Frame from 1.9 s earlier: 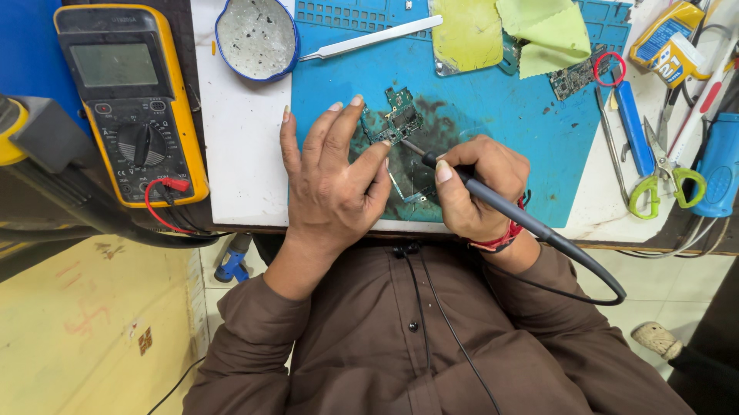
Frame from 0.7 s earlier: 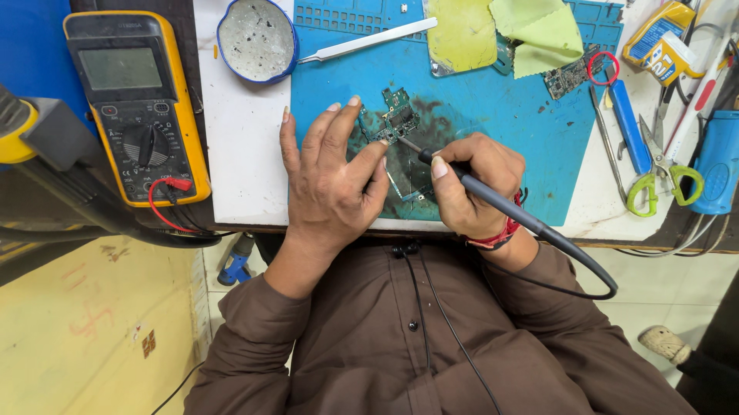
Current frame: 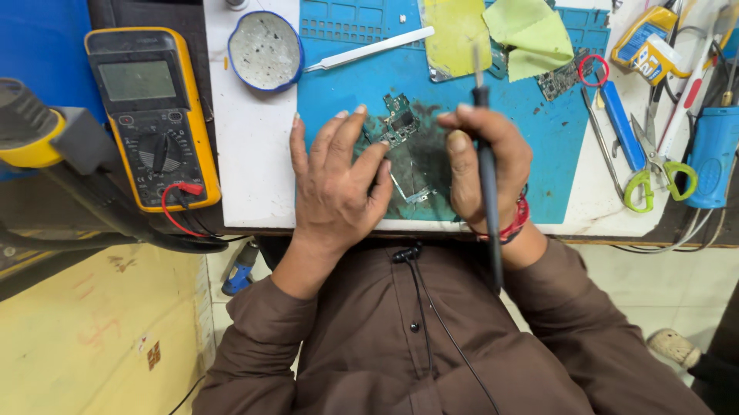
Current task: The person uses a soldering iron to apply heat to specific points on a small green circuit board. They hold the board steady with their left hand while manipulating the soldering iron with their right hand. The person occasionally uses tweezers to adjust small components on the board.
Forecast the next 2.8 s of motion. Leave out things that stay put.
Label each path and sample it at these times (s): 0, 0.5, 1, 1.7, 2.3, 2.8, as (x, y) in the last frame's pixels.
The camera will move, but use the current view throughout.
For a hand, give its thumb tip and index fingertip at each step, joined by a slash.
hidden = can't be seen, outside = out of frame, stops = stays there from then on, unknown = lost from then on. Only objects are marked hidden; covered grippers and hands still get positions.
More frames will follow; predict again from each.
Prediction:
grey soldering iron: (487, 173) (485, 101) (482, 33) (483, 173) (477, 196) (471, 198)
small green circuit board: (396, 130) (381, 133) (381, 131) (390, 127) (394, 124) (394, 123)
left hand: (388, 165)/(382, 147) (399, 189)/(365, 152) (398, 185)/(368, 148) (393, 170)/(377, 139) (393, 163)/(385, 143) (393, 161)/(385, 141)

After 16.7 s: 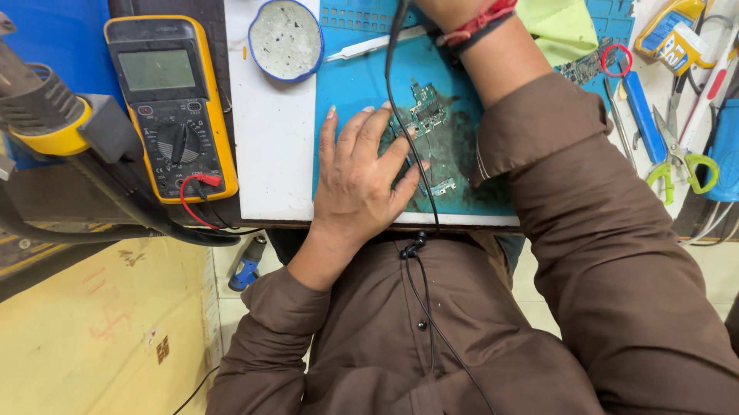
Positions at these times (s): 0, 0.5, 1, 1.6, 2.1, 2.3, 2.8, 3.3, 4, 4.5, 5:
grey soldering iron: hidden hidden (564, 53) (523, 181) (510, 185) (508, 186) (508, 187) (514, 198) (508, 200) (505, 196) (536, 187)
left hand: (420, 167)/(407, 135) (421, 168)/(406, 136) (424, 165)/(409, 130) (428, 155)/(420, 126) (427, 155)/(421, 127) (429, 154)/(422, 128) (427, 155)/(421, 129) (426, 162)/(424, 139) outside outside/(617, 402) (477, 178)/(468, 167)

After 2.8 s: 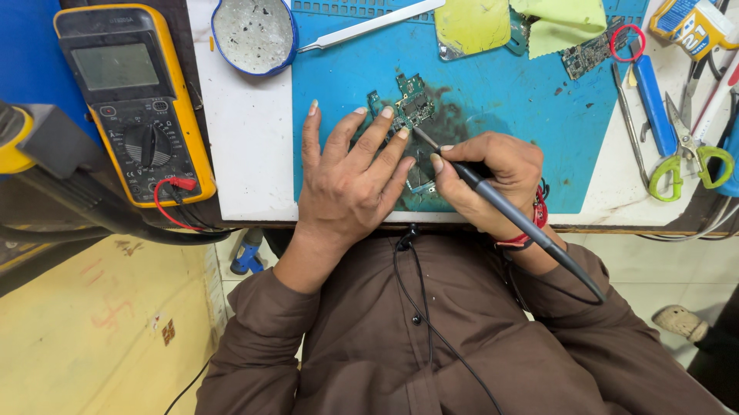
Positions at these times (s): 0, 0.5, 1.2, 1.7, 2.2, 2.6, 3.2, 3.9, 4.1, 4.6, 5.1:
grey soldering iron: (494, 198) (501, 210) (495, 211) (492, 207) (526, 197) (512, 200) (511, 199) (512, 199) stops
left hand: (409, 162)/(402, 133) (407, 171)/(404, 146) outside outside (457, 197)/(447, 185) (413, 157)/(416, 133) stops
right hand: (439, 160)/(449, 152) (444, 166)/(454, 160) (445, 166)/(459, 166) (442, 159)/(456, 159) (468, 157)/(480, 154) (456, 155)/(468, 153) (456, 153)/(465, 148) (458, 153)/(468, 150) stops

